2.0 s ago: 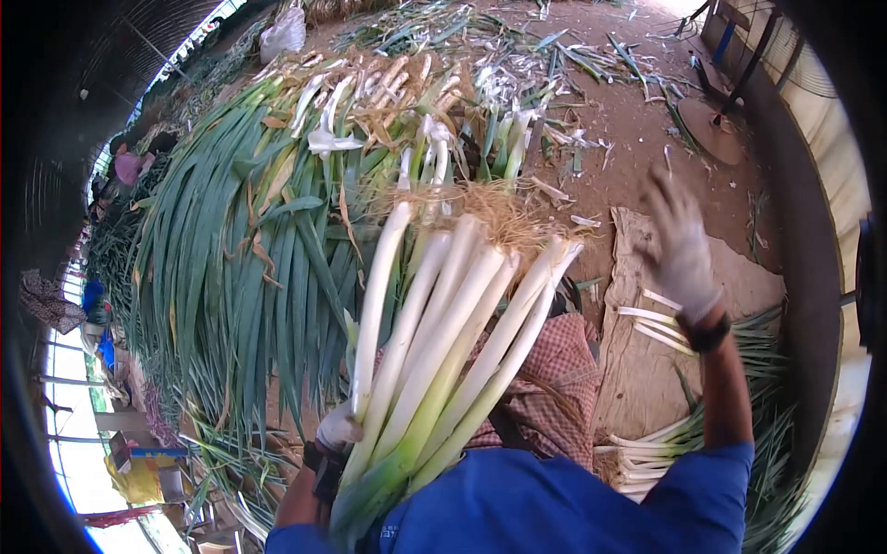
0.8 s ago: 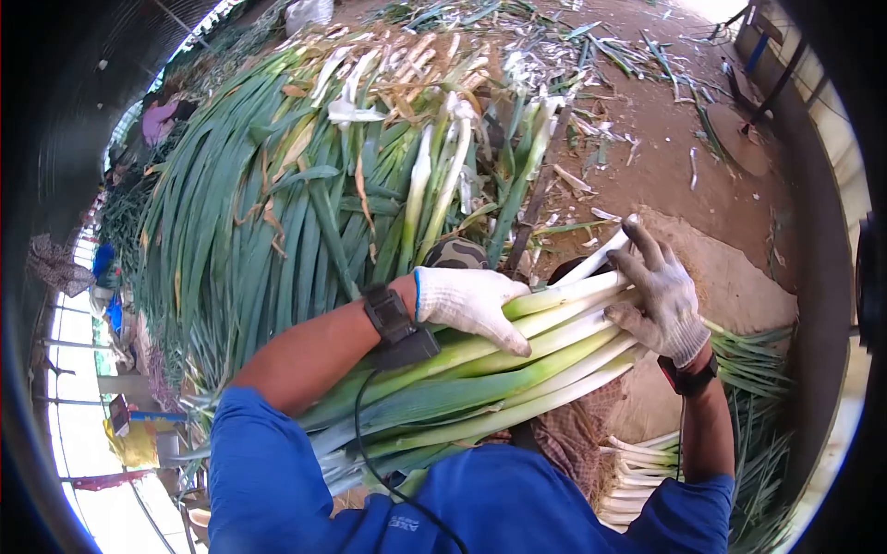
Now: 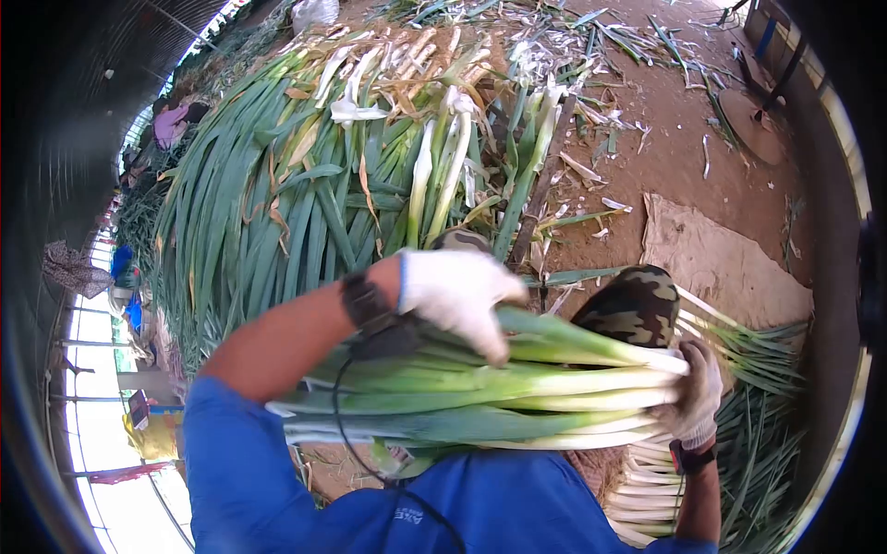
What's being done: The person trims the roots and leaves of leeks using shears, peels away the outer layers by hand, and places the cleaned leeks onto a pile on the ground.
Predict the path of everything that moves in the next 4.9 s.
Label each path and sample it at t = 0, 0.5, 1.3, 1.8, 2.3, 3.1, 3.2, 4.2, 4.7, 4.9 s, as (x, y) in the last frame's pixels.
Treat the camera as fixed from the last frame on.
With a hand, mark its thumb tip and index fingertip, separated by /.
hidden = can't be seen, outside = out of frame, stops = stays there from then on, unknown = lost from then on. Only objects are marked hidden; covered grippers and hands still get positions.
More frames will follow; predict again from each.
bunch of peeled leeks: (478, 388) (560, 317) (568, 280) (566, 272) (557, 269) (598, 233) (602, 228) (592, 247) (586, 234) (589, 244)
long green leek leaf: hidden hidden (470, 372) (358, 278) hidden hidden hidden hidden hidden hidden
long green leek leaf: hidden hidden hidden hidden hidden (393, 225) (411, 177) (283, 177) (199, 222) hidden
left hand: (496, 358)/(515, 306) (675, 251)/(685, 184) (427, 327)/(432, 314) (229, 208)/(256, 208) (310, 400)/(313, 406) (495, 224)/(489, 214) (491, 227)/(470, 221) (172, 223)/(176, 206) (104, 269)/(89, 278) (207, 272)/(192, 241)
right hand: (647, 411)/(689, 344) (666, 440)/(706, 405) (654, 413)/(694, 377) (645, 405)/(689, 369) (647, 397)/(687, 359) (623, 440)/(686, 375) (603, 459)/(688, 387) (597, 452)/(678, 384) stops

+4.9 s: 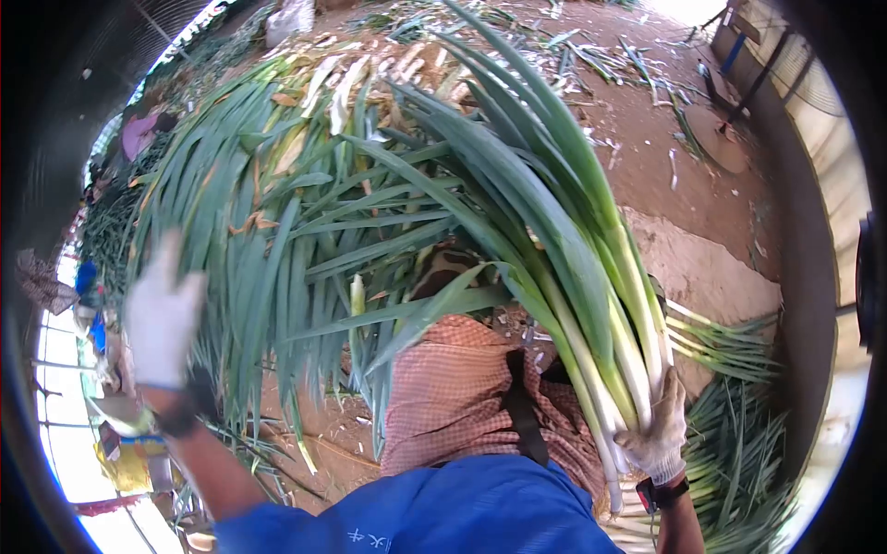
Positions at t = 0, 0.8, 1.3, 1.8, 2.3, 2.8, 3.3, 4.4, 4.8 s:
bunch of peeled leeks: (565, 256) (531, 271) (729, 282) (691, 371) (691, 371) (691, 371) (699, 367) (709, 351) (708, 345)
left hand: (199, 282)/(181, 246) (579, 275)/(595, 269) (806, 301)/(799, 309) (720, 323)/(719, 295) (597, 214)/(594, 200) (543, 243)/(539, 238) (544, 249)/(542, 242) (538, 254)/(535, 249) (542, 255)/(537, 252)
right hand: (611, 441)/(678, 369) (645, 438)/(684, 368) (703, 456)/(761, 420) (618, 397)/(643, 399) (601, 366)/(610, 351) (591, 318)/(589, 316) (637, 322)/(643, 305) (692, 350)/(700, 346) (687, 343)/(698, 344)

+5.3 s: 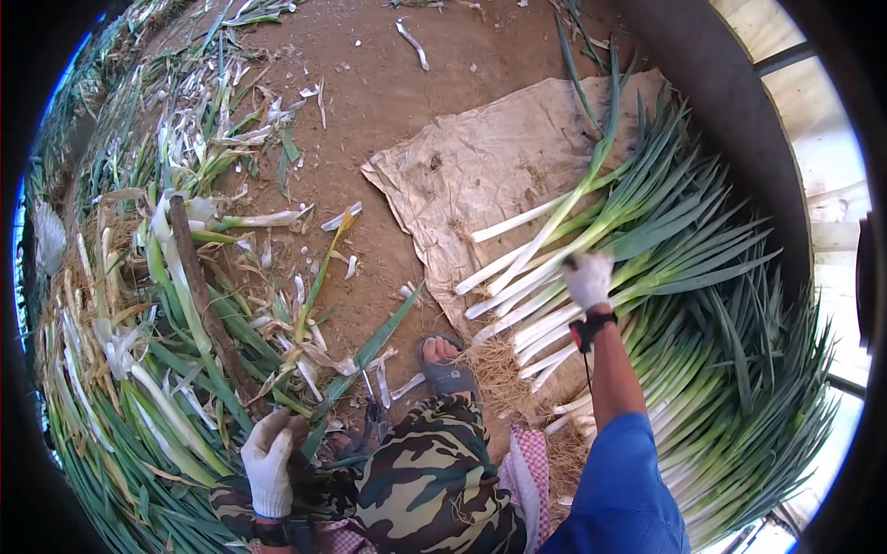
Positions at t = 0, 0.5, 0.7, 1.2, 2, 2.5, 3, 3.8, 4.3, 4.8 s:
hand tool with thin metal tip and hose: hidden hidden hidden hidden hidden outside outside (194, 496) (243, 486) (214, 496)
slender leek: hidden (228, 458) (228, 458) (228, 458) (228, 458) (228, 458) (228, 458) (228, 499) (234, 450) (234, 450)
left hand: (282, 430)/(284, 413) (273, 511)/(264, 478) (244, 552)/(226, 523) outside outside outside outside (228, 524)/(225, 522) (211, 481)/(178, 483) (214, 462)/(180, 428)
right hand: (562, 268)/(564, 267) (300, 254)/(266, 206) (249, 321)/(234, 276) (218, 500)/(217, 475) (407, 505)/(404, 488) outside outside (267, 543)/(202, 486) (292, 524)/(231, 463) (274, 545)/(214, 477)

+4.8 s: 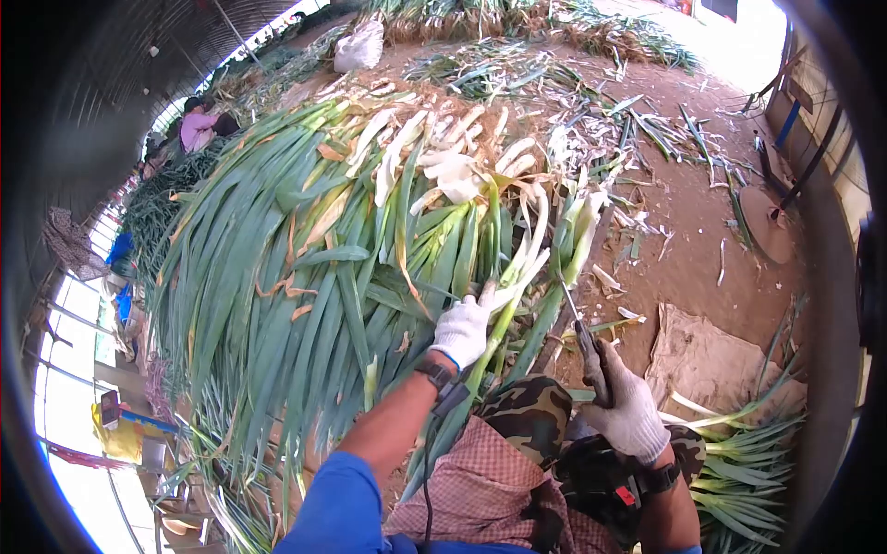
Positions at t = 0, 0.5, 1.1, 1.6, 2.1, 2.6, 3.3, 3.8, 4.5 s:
hand tool with thin metal tip and hose: (588, 349) (632, 328) (548, 390) (563, 366) (497, 365) (483, 363) (513, 251) (539, 274) (619, 276)
leek with long white stalk: (467, 249) (467, 249) (467, 249) (455, 271) (407, 327) (406, 338) (432, 349) (393, 272) (496, 350)
leek leaf with pale sheath: (488, 302) (542, 139) (555, 185) (555, 185) (555, 185) hidden hidden hidden hidden
left hand: (476, 328)/(486, 285) (535, 86)/(517, 71) (454, 259)/(433, 239) (455, 288)/(442, 274) (413, 341)/(409, 328) (412, 353)/(417, 329) (447, 370)/(447, 349) (417, 285)/(418, 255) (474, 396)/(462, 366)
right hand: (584, 409)/(604, 343) (616, 384)/(639, 323) (562, 449)/(567, 377) (562, 432)/(583, 360) (540, 423)/(536, 344) (514, 405)/(507, 340) (519, 292)/(524, 249) (553, 330)/(562, 265) (613, 310)/(621, 276)

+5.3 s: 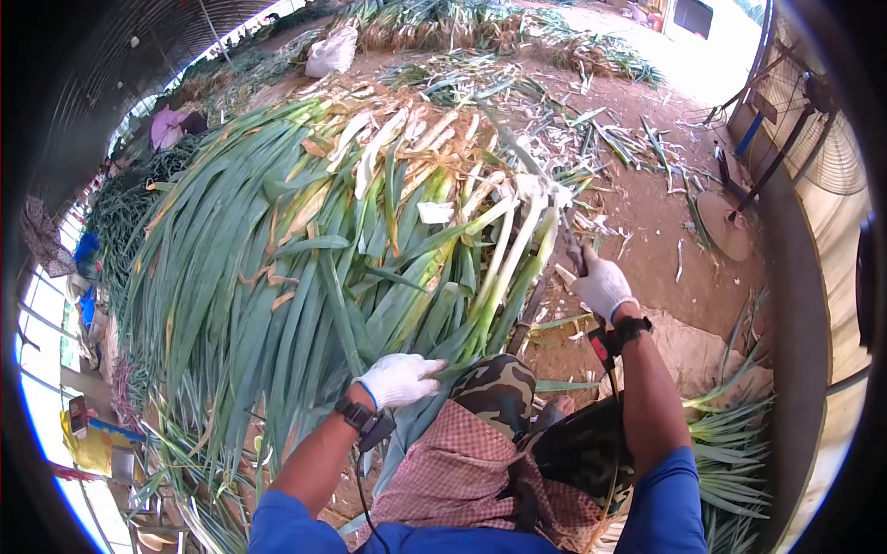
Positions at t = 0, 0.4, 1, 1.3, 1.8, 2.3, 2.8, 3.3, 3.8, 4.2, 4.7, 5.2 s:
hand tool with thin metal tip and hose: (572, 249) (524, 295) (510, 312) (508, 308) (523, 291) (490, 310) (487, 305) (475, 319) (484, 282) (483, 248) (489, 267) (481, 279)
thick leek with loose outer layers: (423, 284) (423, 284) (419, 268) (388, 223) (392, 299) (396, 303) (396, 308) (406, 313) (415, 310) (423, 300) (389, 271) (388, 332)
left hand: (433, 385)/(442, 364) (429, 322)/(433, 312) (429, 292)/(412, 278) (393, 249)/(374, 237) (393, 306)/(402, 277) (397, 310)/(405, 295) (391, 299)/(397, 294) (404, 298)/(403, 297) (412, 299)/(389, 275) (432, 320)/(409, 311) (383, 278)/(396, 286) (385, 333)/(392, 332)
right hand: (577, 283)/(581, 257) (544, 315)/(537, 288) (535, 338)/(527, 300) (532, 336)/(524, 297) (529, 344)/(529, 281) (509, 354)/(497, 308) (509, 345)/(497, 303) (502, 346)/(489, 305) (503, 307)/(499, 281) (499, 272)/(497, 253) (505, 309)/(503, 258) (502, 310)/(495, 265)

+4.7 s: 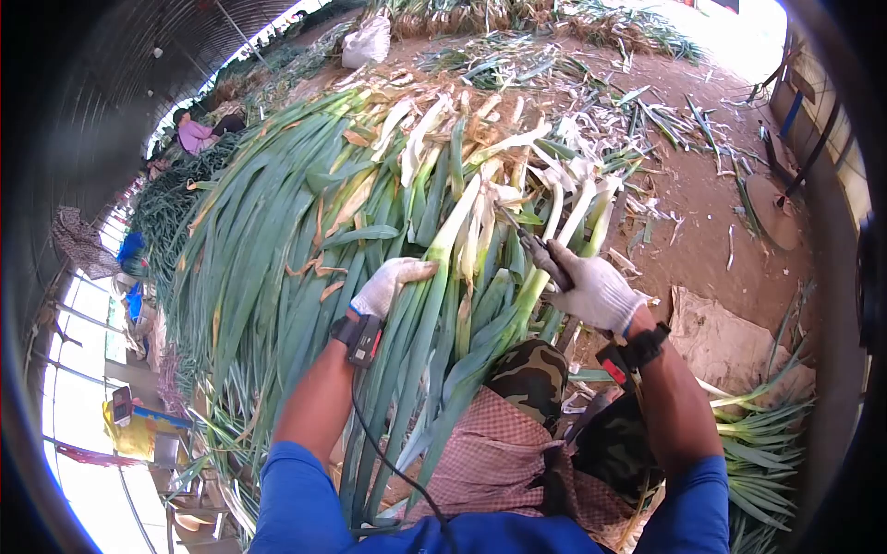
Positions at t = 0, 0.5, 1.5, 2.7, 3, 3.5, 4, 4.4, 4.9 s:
hand tool with thin metal tip and hose: (541, 255) (532, 267) (512, 242) (522, 294) (511, 254) (514, 209) (598, 229) (636, 249) (630, 249)
thick leek with loose outer layers: (435, 263) (435, 312) (423, 309) (438, 278) (444, 276) (445, 268) (505, 287) (529, 302) (518, 302)
left hand: (432, 267)/(445, 275) (435, 322)/(441, 322) (430, 329)/(425, 321) (427, 273)/(433, 280) (430, 270)/(436, 281) (449, 273)/(443, 262) (510, 287)/(500, 271) (526, 316)/(514, 293) (526, 314)/(517, 293)
right hand: (556, 298)/(554, 245) (553, 299)/(546, 253) (528, 275)/(530, 244) (547, 339)/(537, 278) (532, 289)/(524, 237) (529, 240)/(529, 198) (602, 274)/(610, 220) (635, 284)/(639, 244) (633, 275)/(636, 253)

